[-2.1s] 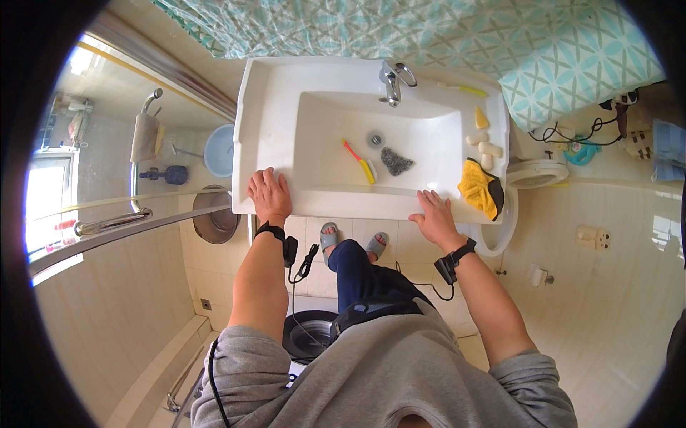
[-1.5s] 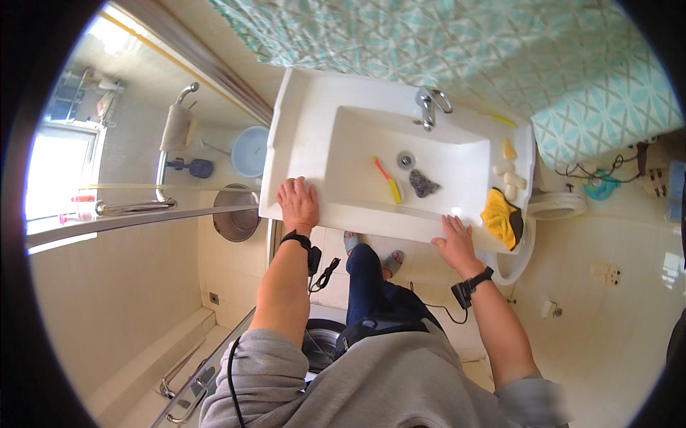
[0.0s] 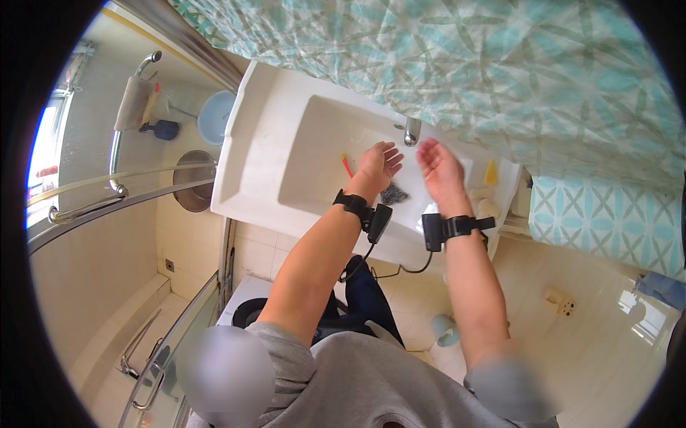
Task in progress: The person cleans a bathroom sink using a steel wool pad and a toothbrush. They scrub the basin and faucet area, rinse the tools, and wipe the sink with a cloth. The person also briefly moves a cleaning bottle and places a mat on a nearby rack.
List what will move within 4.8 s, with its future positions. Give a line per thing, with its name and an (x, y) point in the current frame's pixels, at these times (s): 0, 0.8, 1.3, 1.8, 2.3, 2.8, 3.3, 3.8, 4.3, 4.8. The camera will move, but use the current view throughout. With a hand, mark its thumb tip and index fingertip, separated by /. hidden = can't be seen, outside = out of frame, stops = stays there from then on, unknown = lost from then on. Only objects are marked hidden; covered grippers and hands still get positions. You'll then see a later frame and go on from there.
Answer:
translucent teal plastic mug: hidden hidden hidden hidden (663, 99) (667, 131) (585, 272) (368, 144) (372, 140) (381, 150)
left hand: (383, 143)/(394, 145) (391, 141)/(398, 145) (400, 147)/(403, 145) (377, 136)/(384, 136) (366, 122)/(373, 121) (374, 129)/(380, 126) (376, 128)/(380, 125) (350, 126)/(354, 112) (377, 137)/(399, 110) (394, 127)/(420, 107)
right hand: (436, 142)/(427, 139) (395, 160)/(390, 151) (413, 164)/(409, 156) (431, 176)/(437, 173) (525, 201)/(524, 196) unknown

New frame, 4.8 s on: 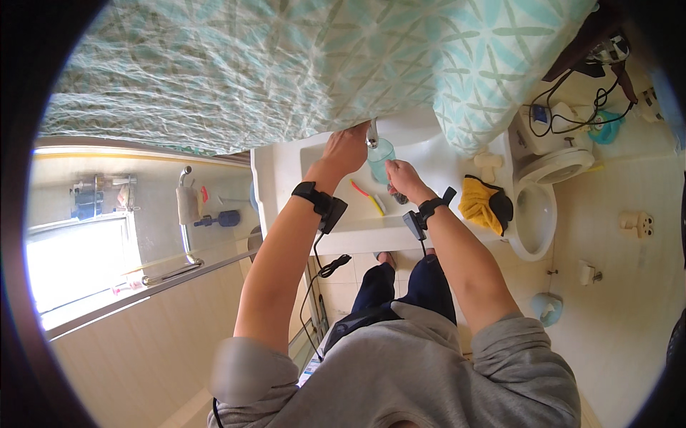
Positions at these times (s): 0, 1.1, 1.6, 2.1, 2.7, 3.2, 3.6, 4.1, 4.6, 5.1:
translucent teal plastic mug: (382, 162) (402, 163) (456, 109) (455, 147) (404, 151) (401, 151) (401, 154) (405, 156) (408, 157) (403, 168)
chrome faucet lever: hidden (388, 116) (393, 101) (393, 101) (390, 101) (376, 108) (371, 108) (367, 112) (362, 114) (369, 117)
left hand: (356, 141)/(367, 115) (371, 157)/(383, 132) (357, 229)/(355, 204) (378, 205)/(377, 191) (414, 117)/(406, 119) (403, 126)/(398, 113) (406, 128)/(397, 107) (404, 128)/(394, 101) (404, 128)/(394, 101) (397, 168)/(390, 149)
right hand: (386, 159)/(389, 176) (405, 169)/(403, 180) (434, 100)/(445, 110) (434, 133)/(447, 141) (404, 154)/(401, 154) (407, 145)/(400, 145) (405, 151)/(400, 149) (409, 156)/(403, 158) (412, 156)/(406, 158) (402, 176)/(403, 171)

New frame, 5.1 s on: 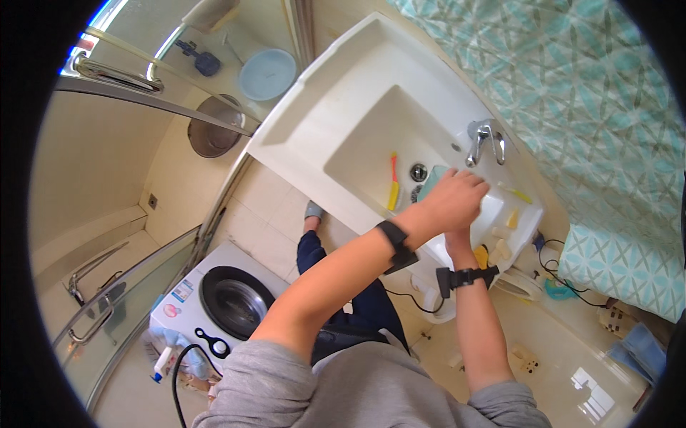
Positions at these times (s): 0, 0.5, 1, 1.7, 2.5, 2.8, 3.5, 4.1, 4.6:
translucent teal plastic mug: (432, 183) (333, 174) (368, 132) (420, 207) (447, 175) (447, 164) (436, 167) (448, 165) (458, 193)
left hand: (469, 200)/(479, 182) (299, 164)/(297, 139) (345, 152)/(353, 125) (381, 110)/(387, 82) (490, 139)/(493, 143) (494, 127)/(491, 125) (473, 149)/(494, 142) (469, 155)/(490, 141) (467, 160)/(491, 154)
right hand: (446, 200)/(444, 193) (366, 157)/(361, 168) (409, 122)/(401, 127) (454, 209)/(444, 217) (454, 176)/(442, 182) (452, 175)/(438, 180) (444, 172)/(433, 179) (449, 171)/(434, 177) (474, 203)/(463, 212)

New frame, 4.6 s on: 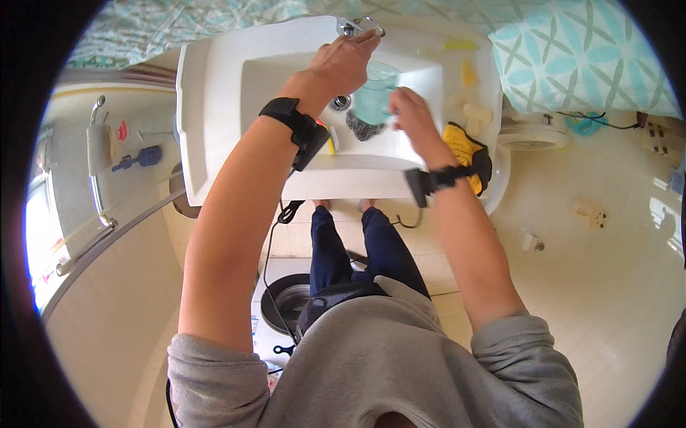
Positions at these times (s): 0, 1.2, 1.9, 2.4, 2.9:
translucent teal plastic mug: (374, 94) (437, 80) (389, 108) (375, 98) (389, 139)
left hand: (351, 60)/(375, 35) (299, 165)/(300, 164) (287, 163)/(286, 148) (260, 186)/(259, 169) (287, 168)/(290, 148)
right hand: (397, 91)/(395, 107) (440, 76)/(444, 76) (396, 111)/(400, 120) (367, 119)/(371, 123) (400, 170)/(389, 137)

